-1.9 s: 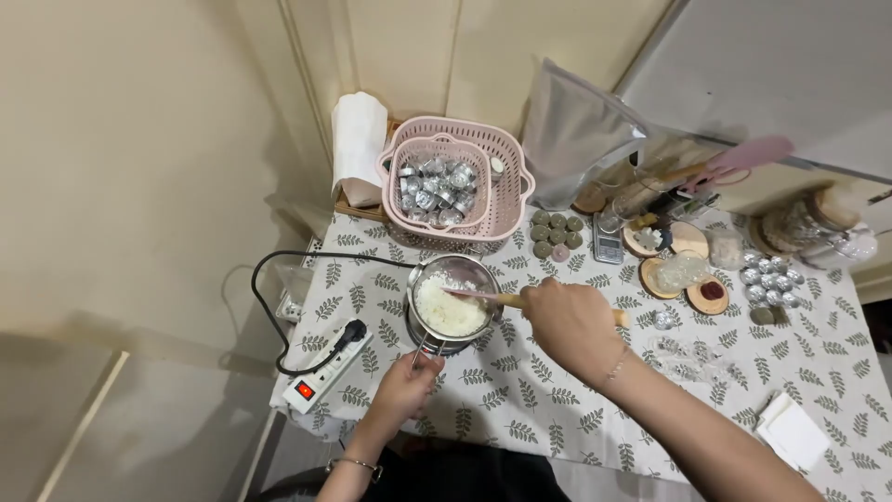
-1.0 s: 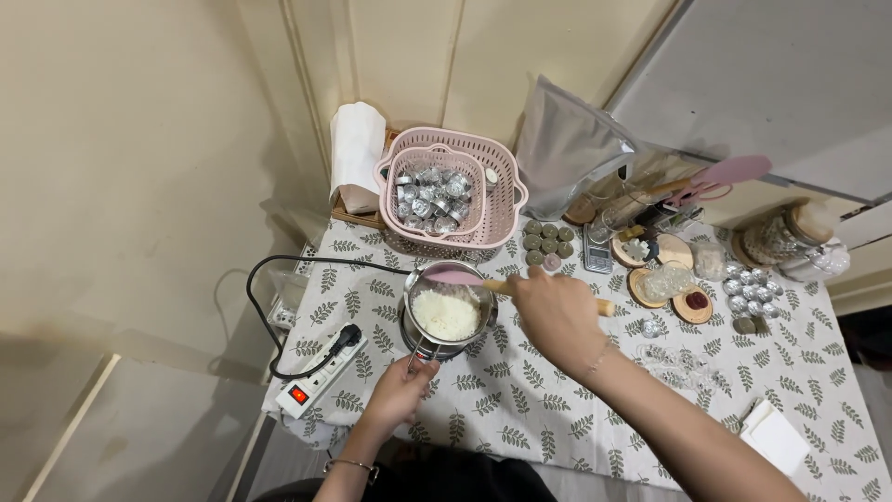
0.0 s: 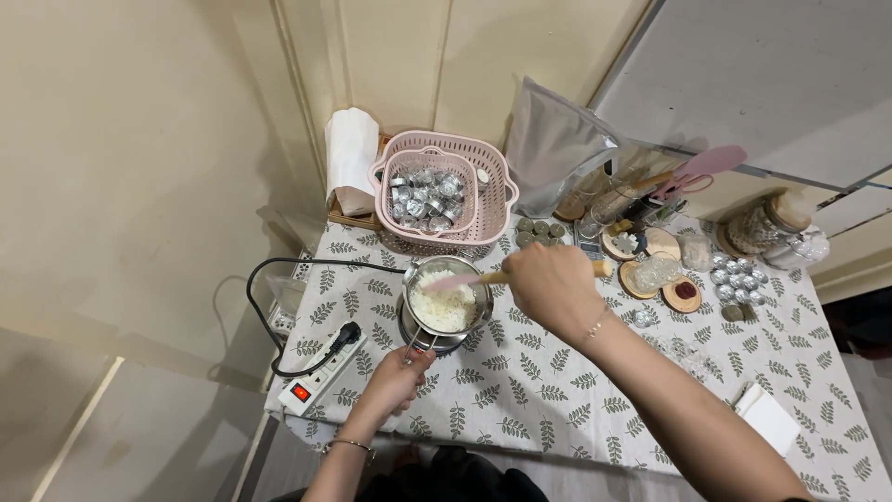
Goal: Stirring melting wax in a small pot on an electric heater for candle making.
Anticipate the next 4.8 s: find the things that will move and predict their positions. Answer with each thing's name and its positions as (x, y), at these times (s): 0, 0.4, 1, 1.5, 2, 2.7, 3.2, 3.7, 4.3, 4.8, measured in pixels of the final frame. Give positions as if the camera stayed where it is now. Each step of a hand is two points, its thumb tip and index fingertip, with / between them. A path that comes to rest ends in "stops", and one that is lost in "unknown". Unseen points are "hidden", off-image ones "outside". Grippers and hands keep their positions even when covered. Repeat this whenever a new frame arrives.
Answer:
pink silicone spatula with wooden handle: (491, 278) (501, 292) (488, 289) (495, 292) (502, 287) (502, 285) (489, 284) (494, 279) (474, 279) (459, 270)
right hand: (519, 283)/(516, 288) (529, 284)/(524, 292) (514, 289)/(518, 291) (521, 289)/(518, 296) (525, 284)/(520, 291) (508, 296)/(530, 297) (519, 290)/(524, 296) (518, 287)/(518, 288) (496, 274)/(499, 278) (486, 261)/(482, 263)

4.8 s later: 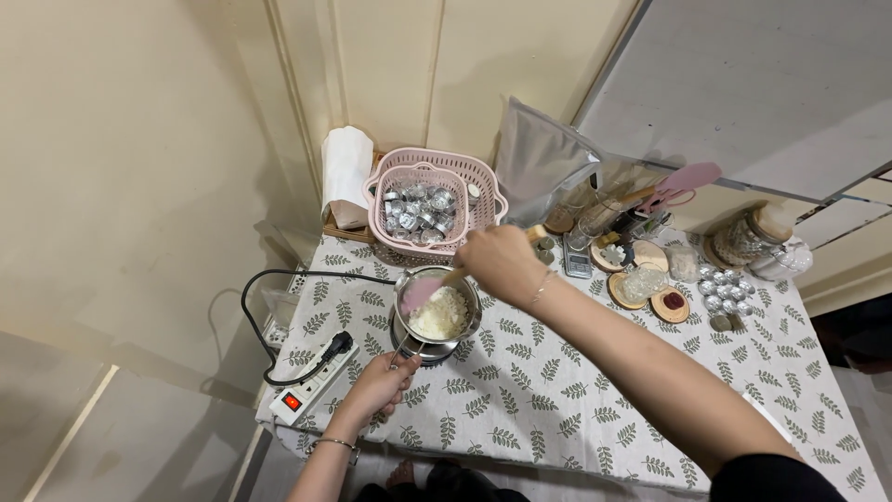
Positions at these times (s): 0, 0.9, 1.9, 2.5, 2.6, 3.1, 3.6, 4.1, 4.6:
pink silicone spatula with wooden handle: (452, 278) (466, 280) (491, 297) (480, 294) (481, 302) (480, 295) (488, 315) (481, 302) (480, 296)
right hand: (478, 268)/(474, 271) (493, 277)/(495, 270) (497, 299)/(510, 300) (504, 299)/(515, 300) (506, 303)/(511, 302) (497, 307)/(511, 305) (506, 319)/(512, 317) (505, 298)/(510, 298) (499, 308)/(510, 307)

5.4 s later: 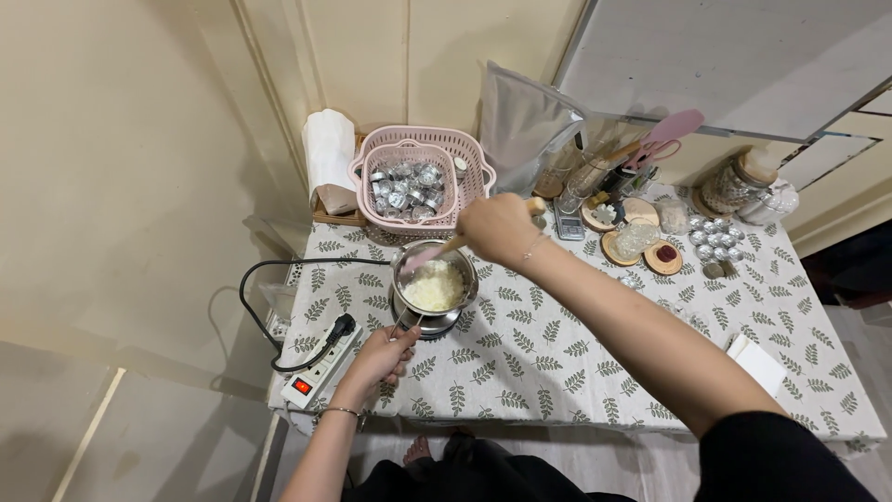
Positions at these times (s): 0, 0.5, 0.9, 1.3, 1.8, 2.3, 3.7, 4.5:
pink silicone spatula with wooden handle: (450, 245) (461, 262) (464, 265) (458, 259) (473, 226) (441, 268) (454, 274) (459, 281)
right hand: (476, 237)/(479, 242) (469, 249)/(474, 247) (478, 248)/(485, 246) (458, 250)/(477, 238) (445, 263)/(460, 247) (450, 282)/(475, 253) (454, 282)/(481, 265) (452, 285)/(488, 268)

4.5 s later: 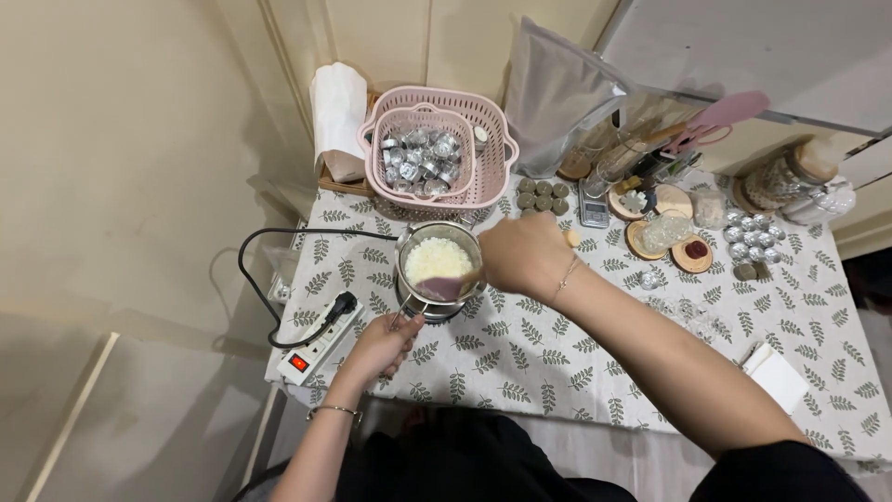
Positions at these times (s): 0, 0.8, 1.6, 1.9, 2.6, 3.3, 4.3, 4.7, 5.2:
pink silicone spatula with wooden handle: (471, 278) (477, 259) (501, 276) (493, 269) (500, 262) (492, 249) (485, 267) (485, 248) (483, 255)
left hand: (422, 318)/(409, 336) (420, 322)/(410, 339) (411, 317)/(389, 334) stops
right hand: (464, 282)/(504, 266) (487, 263)/(513, 255) (515, 277)/(527, 279) (508, 271)/(520, 279) (506, 268)/(524, 274) (500, 258)/(518, 260) (492, 272)/(518, 263) (498, 248)/(513, 248) (498, 255)/(511, 256)

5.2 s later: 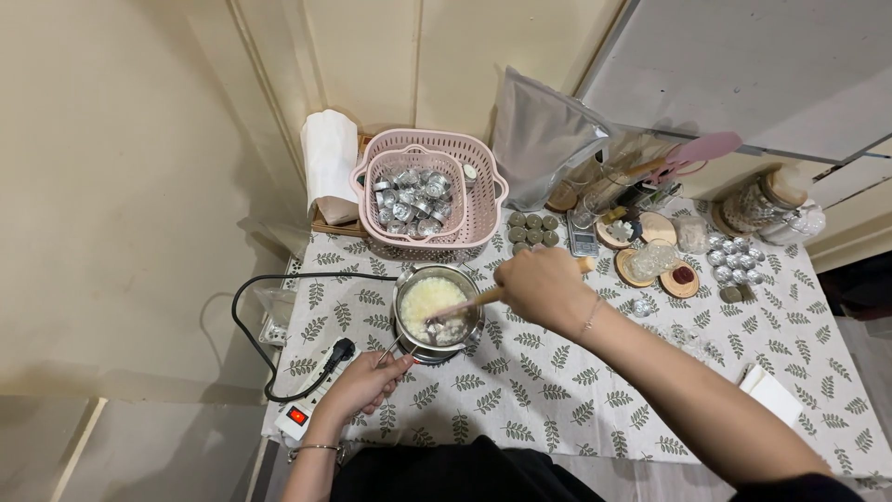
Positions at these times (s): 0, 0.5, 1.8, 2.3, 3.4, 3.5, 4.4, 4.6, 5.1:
pink silicone spatula with wooden handle: (486, 297) (495, 299) (488, 289) (493, 319) (483, 295) (482, 288) (478, 301) (486, 296) (473, 279)
right hand: (501, 297)/(514, 296) (507, 297)/(525, 297) (504, 296)/(517, 294) (494, 322)/(519, 314) (510, 300)/(511, 299) (511, 290)/(512, 291) (499, 297)/(510, 299) (503, 300)/(517, 300) (507, 282)/(505, 280)

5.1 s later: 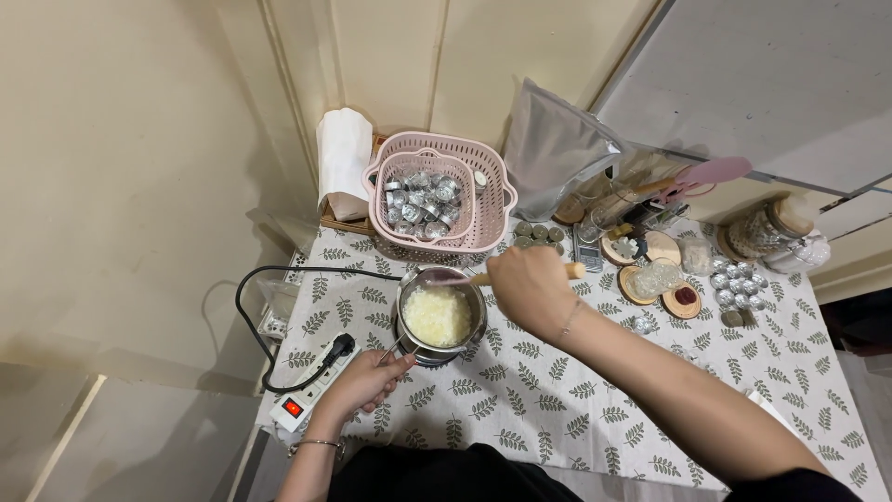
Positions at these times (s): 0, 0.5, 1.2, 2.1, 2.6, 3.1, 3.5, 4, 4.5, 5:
pink silicone spatula with wooden handle: (479, 280) (478, 296) (461, 296) (493, 292) (486, 285) (485, 311) (484, 303) (485, 292) (503, 318) (484, 298)
right hand: (513, 285)/(511, 284) (502, 292)/(505, 293) (473, 287)/(488, 284) (520, 281)/(519, 281) (507, 281)/(510, 287) (516, 310)/(518, 308) (504, 297)/(508, 299) (508, 300)/(514, 300) (498, 327)/(529, 313) (504, 296)/(509, 299)

